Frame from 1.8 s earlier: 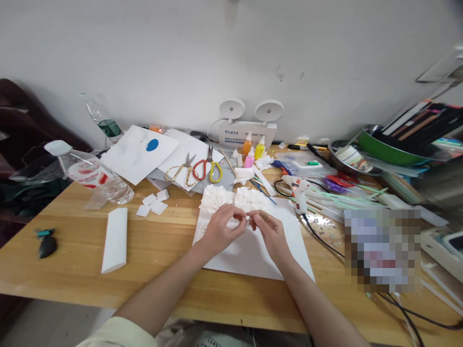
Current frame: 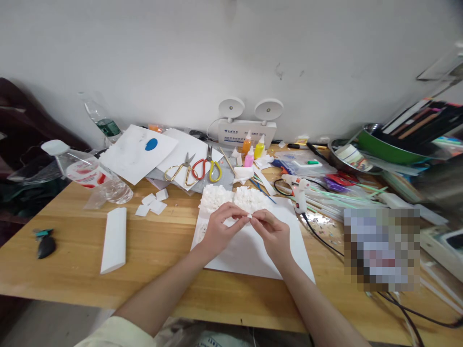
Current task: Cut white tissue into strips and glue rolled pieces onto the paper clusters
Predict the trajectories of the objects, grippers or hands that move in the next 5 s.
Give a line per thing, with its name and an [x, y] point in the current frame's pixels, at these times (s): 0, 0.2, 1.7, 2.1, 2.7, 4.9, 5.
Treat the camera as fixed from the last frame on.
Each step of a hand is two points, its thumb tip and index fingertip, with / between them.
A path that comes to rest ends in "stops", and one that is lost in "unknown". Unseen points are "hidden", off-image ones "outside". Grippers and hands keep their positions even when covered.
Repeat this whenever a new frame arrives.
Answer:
small rolled white tissue piece: [250, 216] [249, 216] [236, 206] [238, 207] stops
white hot glue gun: [298, 189] [298, 189] [295, 210] [287, 219] [284, 218] hidden [286, 222]
left hand: [248, 218]/[249, 217] [246, 216]/[247, 217] [235, 208]/[235, 208] [239, 209]/[238, 212] stops
right hand: [252, 220]/[250, 221] [252, 218]/[250, 218] [279, 217]/[276, 220] [272, 226]/[272, 233] [270, 228]/[267, 228] unknown

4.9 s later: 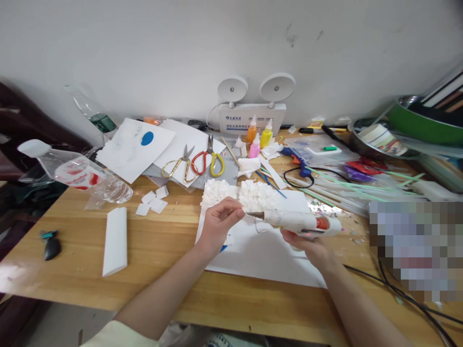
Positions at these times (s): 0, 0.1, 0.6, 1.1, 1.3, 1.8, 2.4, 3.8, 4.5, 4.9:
small rolled white tissue piece: [244, 210] [244, 210] [243, 209] [240, 207] [238, 205] [229, 199] [213, 253] [214, 251] [218, 248] [212, 253]
white hot glue gun: hidden [300, 223] [300, 221] [313, 199] [314, 180] [298, 171] [306, 179] stops
left hand: [243, 211]/[244, 212] [243, 211]/[243, 212] [243, 211]/[244, 212] [240, 211]/[241, 211] [237, 207]/[238, 210] [226, 201]/[227, 201] [211, 254]/[215, 253] [211, 253]/[211, 254] [213, 251]/[210, 255] [211, 258]/[214, 256]

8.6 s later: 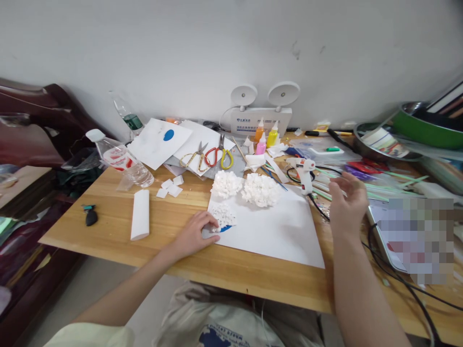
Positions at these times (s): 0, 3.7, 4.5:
flattened white tissue roll: [140, 214] [160, 223] [251, 231]
left hand: [219, 236]/[218, 229] [159, 216]/[160, 210] [250, 229]/[258, 217]

